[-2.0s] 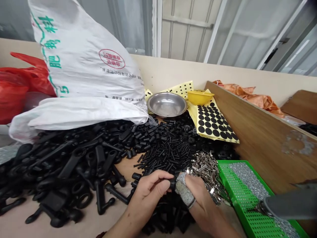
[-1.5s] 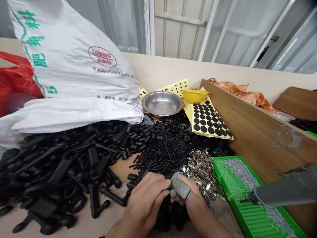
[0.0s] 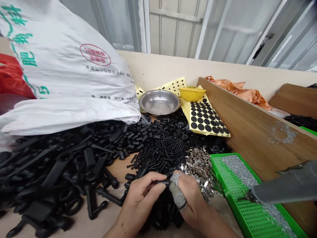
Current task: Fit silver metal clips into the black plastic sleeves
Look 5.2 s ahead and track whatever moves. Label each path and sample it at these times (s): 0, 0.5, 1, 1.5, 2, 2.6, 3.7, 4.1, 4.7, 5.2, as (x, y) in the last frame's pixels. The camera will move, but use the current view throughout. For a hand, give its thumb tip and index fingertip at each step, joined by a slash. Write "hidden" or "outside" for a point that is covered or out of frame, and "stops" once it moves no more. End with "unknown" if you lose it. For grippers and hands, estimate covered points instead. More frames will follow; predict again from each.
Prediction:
black plastic sleeve: (166, 183) (166, 182) (167, 186) (164, 187) (161, 178) hidden hidden hidden hidden hidden
left hand: (163, 183)/(168, 183) (164, 178)/(167, 181) (161, 191)/(171, 188) (158, 187)/(161, 184) (155, 181)/(159, 174) (127, 157)/(132, 154) (157, 177)/(161, 174) (156, 180)/(162, 175) (158, 182)/(163, 180) (160, 177)/(164, 174)
right hand: (176, 191)/(176, 201) (175, 191)/(175, 200) (171, 180)/(172, 195) (171, 193)/(170, 200) (178, 163)/(172, 163) (178, 162)/(173, 163) (179, 182)/(166, 183) (173, 182)/(170, 189) (171, 185)/(168, 193) (176, 179)/(170, 181)

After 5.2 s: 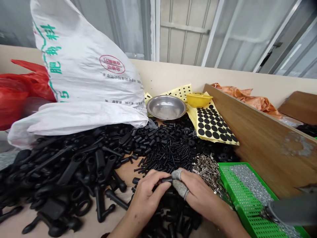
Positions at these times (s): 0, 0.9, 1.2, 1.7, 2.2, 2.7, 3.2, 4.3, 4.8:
black plastic sleeve: hidden hidden hidden (165, 163) (168, 169) (168, 170) (161, 170) (169, 180) (171, 184)
left hand: (168, 183)/(172, 180) (132, 159)/(137, 161) (132, 160)/(139, 162) (163, 160)/(164, 157) (168, 166)/(168, 164) (167, 168)/(168, 166) (161, 167)/(160, 165) (167, 176)/(169, 177) (170, 179)/(172, 180)
right hand: (185, 186)/(178, 188) (178, 160)/(173, 159) (180, 155)/(176, 156) (181, 162)/(177, 157) (186, 168)/(177, 161) (182, 179)/(167, 170) (176, 182)/(162, 175) (185, 184)/(179, 191) (186, 191)/(182, 198)

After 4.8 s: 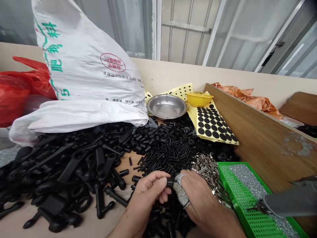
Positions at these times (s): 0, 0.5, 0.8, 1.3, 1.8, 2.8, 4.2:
black plastic sleeve: (170, 182) (170, 184) (171, 184) (168, 178) (173, 180) (171, 165) hidden
left hand: (170, 178)/(171, 178) (169, 184)/(172, 182) (169, 185)/(173, 182) (149, 174)/(154, 161) (132, 169)/(139, 167) (136, 168)/(146, 163) (146, 169)/(153, 154)
right hand: (185, 189)/(180, 196) (184, 194)/(178, 200) (185, 191)/(179, 197) (181, 182)/(180, 193) (190, 195)/(180, 192) (177, 172)/(172, 170) (121, 148)/(119, 145)

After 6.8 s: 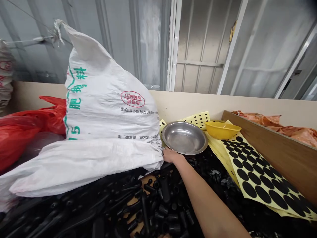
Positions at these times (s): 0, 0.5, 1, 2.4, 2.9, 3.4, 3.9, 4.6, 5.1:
bunch of small black plastic parts: (166, 205) (172, 199) (174, 200) (184, 206) (175, 196) (171, 194) (159, 191) (159, 198) (161, 202)
right hand: (160, 156)/(159, 153) (162, 168)/(161, 164) (166, 187)/(164, 182) (183, 184)/(183, 182) unknown

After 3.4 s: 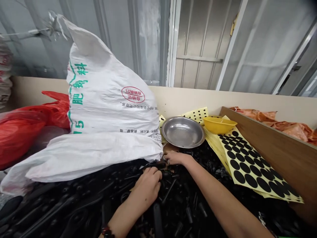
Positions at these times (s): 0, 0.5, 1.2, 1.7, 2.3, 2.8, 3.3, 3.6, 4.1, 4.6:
flat black plastic crank arm: (158, 219) (158, 219) (158, 219) (158, 219) (158, 219) outside outside stops
bunch of small black plastic parts: (169, 182) (159, 180) (158, 185) (160, 188) (180, 205) (205, 237) (223, 225) stops
left hand: (155, 183)/(162, 184) (127, 172)/(133, 173) (121, 171)/(131, 168) (133, 178)/(145, 174) (149, 179)/(154, 176) (166, 191)/(172, 182) outside (211, 230)/(222, 220) outside outside
right hand: (163, 162)/(162, 159) (159, 158)/(159, 154) (156, 168)/(154, 163) (156, 170)/(154, 166) (177, 181)/(174, 174) (225, 209)/(222, 216) outside outside outside/(228, 235) outside

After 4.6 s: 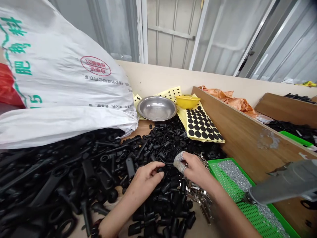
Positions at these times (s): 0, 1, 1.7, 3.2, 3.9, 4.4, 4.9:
black plastic sleeve: (160, 170) (171, 172) (172, 179) (170, 178) (180, 173) (172, 175) hidden
bunch of small black plastic parts: (156, 149) (156, 149) (156, 149) (156, 149) (156, 149) (159, 142) (158, 136)
left hand: (162, 173)/(165, 168) (171, 168)/(170, 171) (172, 174)/(170, 177) (168, 177)/(168, 179) (158, 175)/(167, 174) (161, 164)/(167, 164) (162, 156)/(168, 155)
right hand: (180, 164)/(180, 168) (176, 167)/(177, 163) (184, 184)/(181, 193) (176, 183)/(177, 194) (188, 177)/(192, 188) (182, 178)/(183, 188) (173, 181)/(170, 185)

